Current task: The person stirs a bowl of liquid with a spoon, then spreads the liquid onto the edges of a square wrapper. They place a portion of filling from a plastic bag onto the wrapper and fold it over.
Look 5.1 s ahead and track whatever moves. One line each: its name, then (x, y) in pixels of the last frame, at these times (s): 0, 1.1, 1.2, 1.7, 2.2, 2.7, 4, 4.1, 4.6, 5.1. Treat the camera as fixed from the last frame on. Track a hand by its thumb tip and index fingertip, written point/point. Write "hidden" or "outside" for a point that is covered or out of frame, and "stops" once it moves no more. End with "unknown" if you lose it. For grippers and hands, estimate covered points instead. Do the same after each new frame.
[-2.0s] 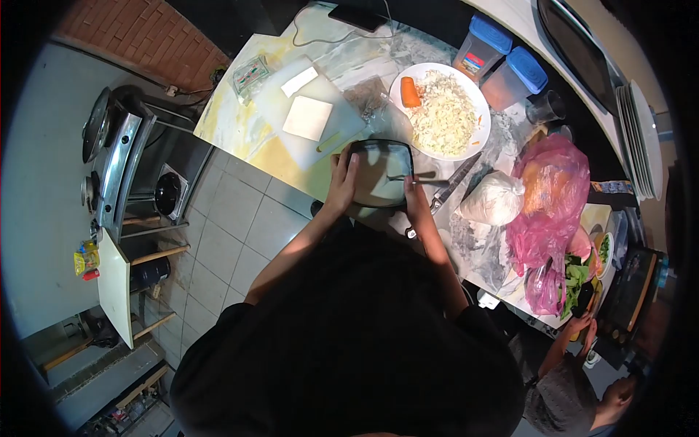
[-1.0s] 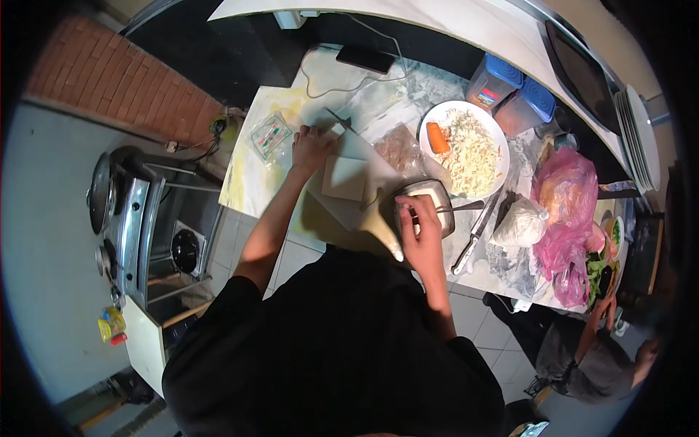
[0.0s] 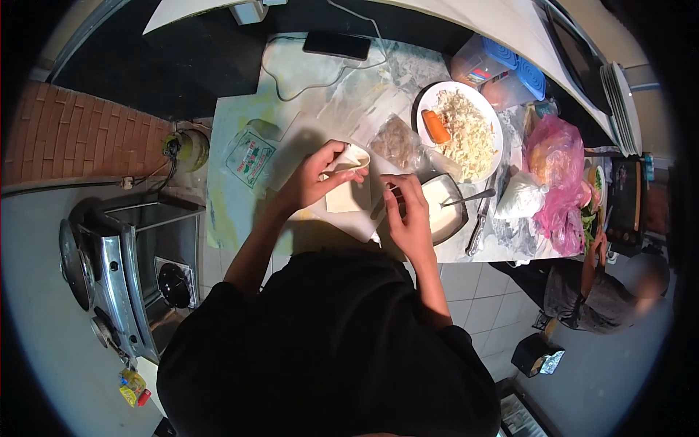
folded white wrapper: (347, 161) (349, 204) (346, 204) (343, 202) (354, 207) (375, 220) (377, 227) (376, 225) (380, 231) (382, 231)
left hand: (353, 175)/(357, 157) (345, 194)/(359, 187) (342, 195)/(355, 187) (342, 195)/(353, 186) (354, 202)/(362, 192) (364, 220)/(371, 208) (375, 242)/(379, 220) (375, 241)/(379, 219) (376, 247)/(383, 223) (372, 235)/(379, 221)
right hand: (389, 192)/(383, 180) (435, 222)/(430, 201) (430, 222)/(427, 200) (437, 218)/(432, 198) (451, 220)/(446, 203) (438, 225)/(422, 215) (394, 236)/(391, 209) (395, 236)/(398, 205) (393, 234)/(411, 196) (391, 235)/(402, 209)

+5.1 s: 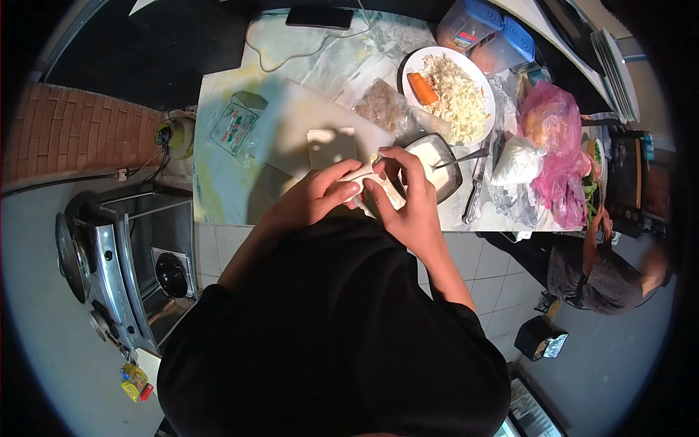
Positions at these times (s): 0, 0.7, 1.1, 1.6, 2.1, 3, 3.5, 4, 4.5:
folded white wrapper: (362, 178) (360, 197) (358, 199) (367, 195) (365, 188) (371, 197) stops
left hand: (353, 188)/(362, 174) (354, 204)/(370, 193) (354, 201)/(369, 198) (357, 203)/(369, 193) (357, 200)/(369, 186) (357, 200)/(356, 186) (358, 203)/(358, 199) (358, 207)/(362, 202) (359, 201)/(357, 200)
right hand: (373, 185)/(381, 152) (421, 203)/(388, 188) (417, 206)/(381, 194) (398, 200)/(410, 158) (381, 197)/(402, 152) (383, 219)/(396, 177) (376, 232)/(376, 203) (379, 242)/(380, 210) (400, 234)/(376, 216)

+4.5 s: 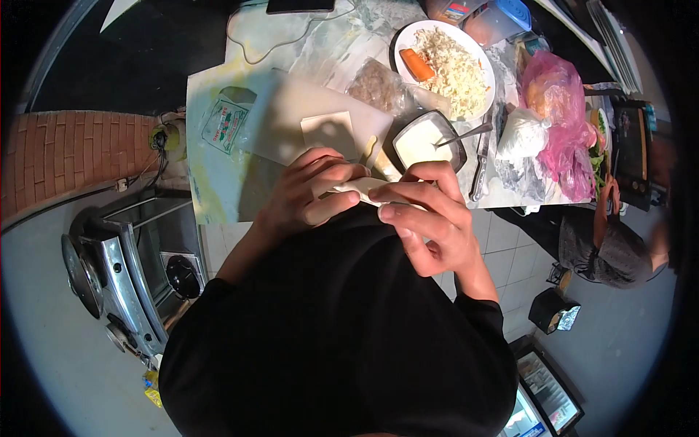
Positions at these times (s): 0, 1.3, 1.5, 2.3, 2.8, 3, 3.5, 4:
folded white wrapper: (365, 190) (371, 194) (371, 194) (353, 167) (360, 171) (359, 173) (362, 179) (363, 180)
left hand: (359, 191)/(355, 193) (364, 198)/(363, 183) (365, 198)/(363, 179) (348, 175)/(355, 147) (353, 179)/(359, 148) (353, 181)/(358, 147) (354, 186)/(356, 151) (355, 192)/(356, 151)
right hand: (404, 225)/(377, 211) (383, 207)/(391, 201) (383, 206)/(396, 185) (395, 178)/(407, 146) (386, 183)/(391, 169) (385, 183)/(388, 170) (383, 184)/(410, 157) (387, 184)/(411, 164)

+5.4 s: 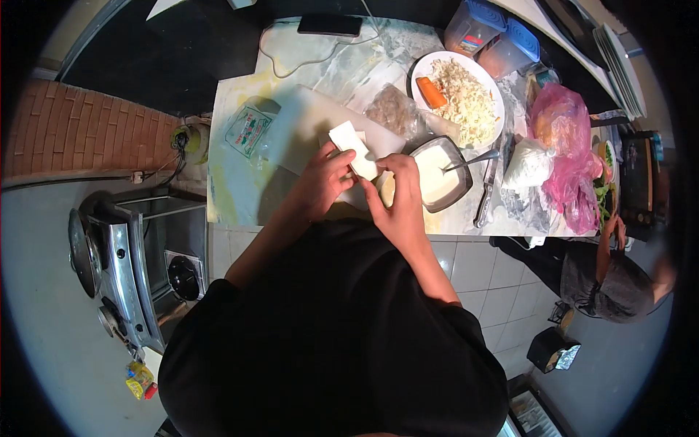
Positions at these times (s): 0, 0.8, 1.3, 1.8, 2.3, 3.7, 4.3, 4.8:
left hand: (350, 152)/(356, 140) (343, 150)/(354, 138) (334, 146)/(345, 138) (339, 145)/(355, 140) (343, 152)/(355, 136) (354, 150)/(363, 136) (352, 151)/(363, 134) (361, 156)/(364, 135)
right hand: (368, 181)/(380, 163) (367, 178)/(375, 161) (423, 187)/(427, 174) (416, 188)/(423, 177) (439, 179)/(432, 164) (379, 192)/(375, 166) (387, 156)/(409, 136) (374, 163)/(403, 135)

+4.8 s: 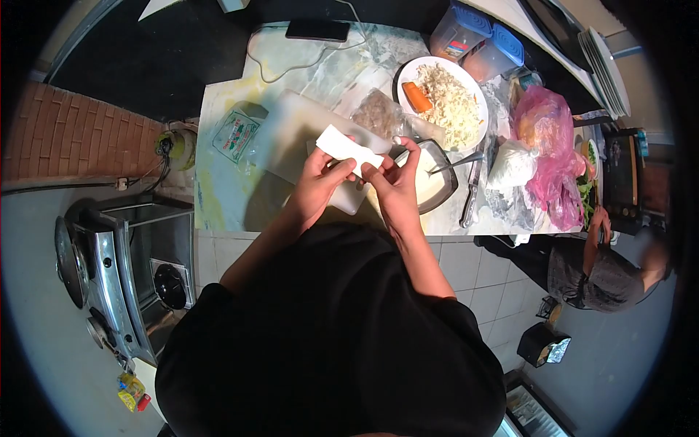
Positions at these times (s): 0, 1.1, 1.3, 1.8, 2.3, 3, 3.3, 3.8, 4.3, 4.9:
left hand: (351, 161)/(353, 139) (341, 153)/(349, 136) (333, 149)/(351, 138) (341, 154)/(358, 143) (342, 156)/(358, 148) (340, 155)/(357, 147) (340, 153)/(356, 145) (341, 151)/(355, 141) (347, 160)/(349, 144) (343, 151)/(350, 137)
right hand: (364, 167)/(392, 139) (375, 169)/(391, 146) (381, 181)/(383, 158) (383, 184)/(382, 162) (378, 192)/(375, 168) (367, 207)/(363, 186) (374, 199)/(373, 173) (381, 178)/(403, 152) (374, 172)/(402, 144) (373, 166)/(402, 138)

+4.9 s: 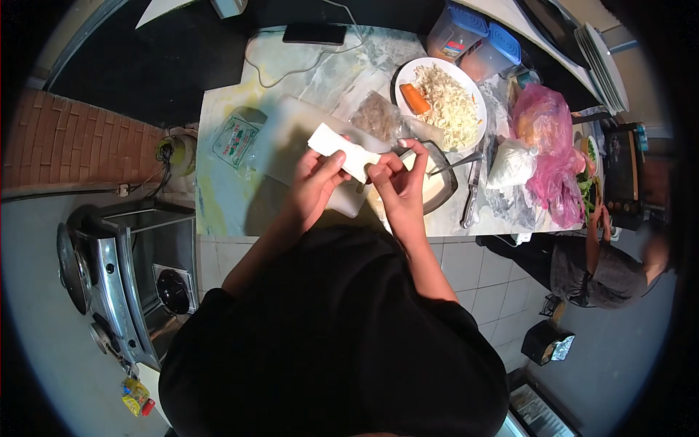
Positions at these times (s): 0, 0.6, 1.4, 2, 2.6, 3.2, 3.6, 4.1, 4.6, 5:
folded white wrapper: (344, 153) (346, 152) (341, 189) (340, 180) (341, 187) (344, 184) stops
left hand: (341, 156)/(348, 141) (339, 153)/(348, 139) (341, 201)/(342, 180) (346, 196)/(349, 176) (352, 201)/(354, 182) (357, 197)/(357, 180) (357, 200)/(359, 183) (358, 203)/(359, 184) (356, 200)/(357, 178) (353, 201)/(356, 179)
right hand: (372, 169)/(400, 141) (365, 171)/(394, 142) (371, 202)/(418, 185) (385, 214)/(391, 194) (376, 208)/(383, 193) (375, 201)/(381, 187) (375, 202)/(388, 187) (380, 203)/(423, 182) stops

